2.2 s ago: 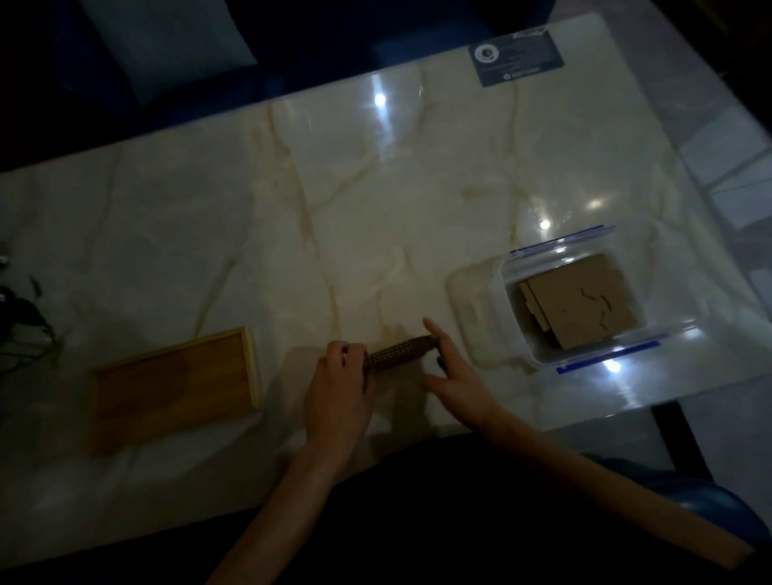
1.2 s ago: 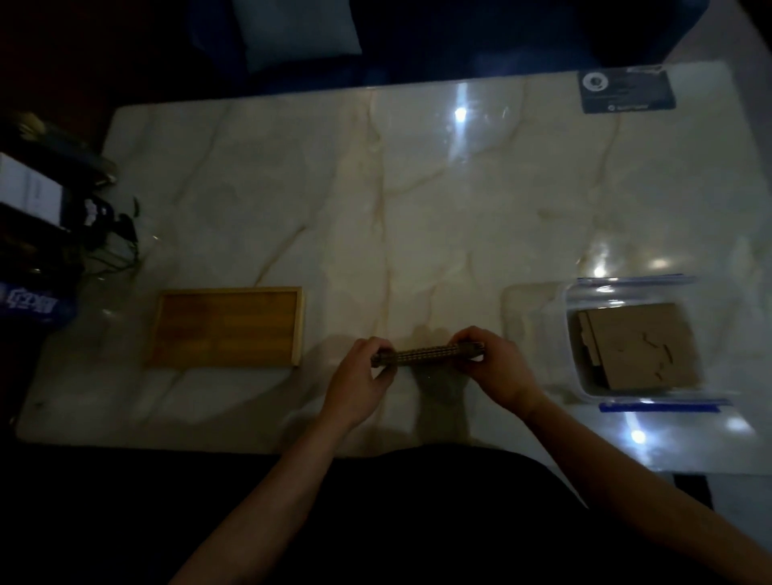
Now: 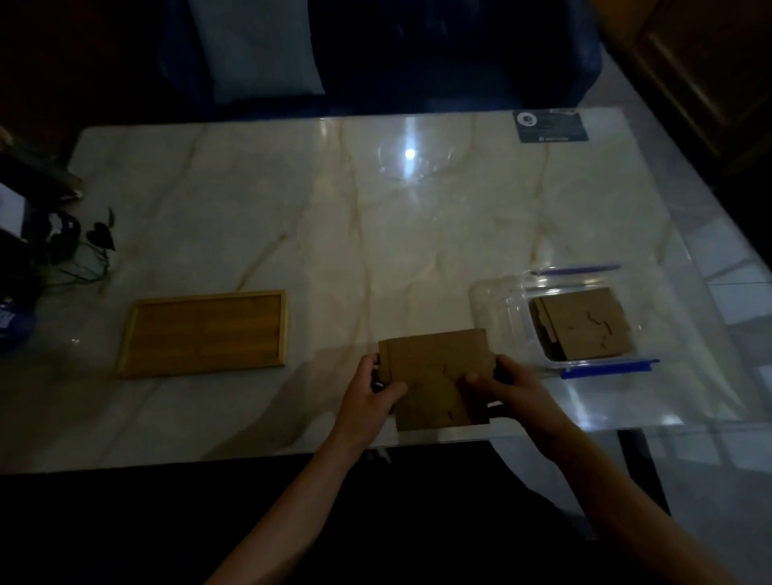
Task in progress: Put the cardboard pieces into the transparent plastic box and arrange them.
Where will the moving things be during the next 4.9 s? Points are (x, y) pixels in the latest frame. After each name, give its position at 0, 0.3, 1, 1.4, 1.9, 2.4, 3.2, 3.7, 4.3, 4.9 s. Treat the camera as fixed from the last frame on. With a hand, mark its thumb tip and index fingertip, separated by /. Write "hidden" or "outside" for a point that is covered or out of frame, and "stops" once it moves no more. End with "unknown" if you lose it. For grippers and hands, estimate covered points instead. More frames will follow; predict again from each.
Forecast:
stack of brown cardboard pieces: (437, 379) (489, 361) (624, 308) (618, 305) (603, 314) (602, 316) (603, 314) (602, 319) (601, 320) (611, 317)
left hand: (405, 381)/(401, 361) (446, 364)/(438, 344) (577, 317)/(550, 300) (575, 319)/(564, 303) (567, 317)/(542, 308) (566, 320)/(544, 317) (574, 313)/(558, 312) (573, 312)/(549, 317) (572, 319)/(544, 321) (601, 305)/(581, 285)
right hand: (470, 375)/(469, 362) (518, 357)/(516, 346) (646, 303)/(639, 297) (636, 300)/(631, 285) (620, 314)/(616, 306) (616, 315)/(615, 313) (615, 310)/(611, 311) (610, 312)/(611, 309) (611, 319)/(612, 292) (636, 336)/(651, 275)

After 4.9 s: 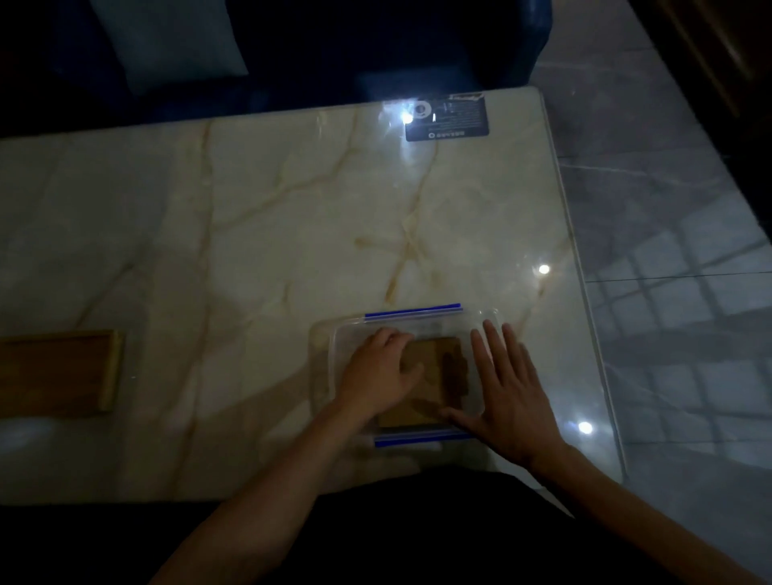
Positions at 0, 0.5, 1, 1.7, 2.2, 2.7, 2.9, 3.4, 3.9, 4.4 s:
left hand: (423, 361)/(416, 331) (425, 369)/(412, 333) (426, 368)/(413, 336) (465, 369)/(445, 340) (406, 343)/(388, 324) (372, 367)/(376, 366) (380, 368)/(373, 365) (378, 373)/(383, 369) (388, 375)/(394, 373) (398, 367)/(375, 334)
right hand: (439, 407)/(480, 328) (431, 426)/(475, 334) (429, 424)/(474, 334) (429, 423)/(474, 335) (446, 381)/(479, 322) (446, 367)/(440, 358) (446, 372)/(440, 366) (448, 368)/(443, 356) (445, 372)/(441, 362) (430, 403)/(460, 338)

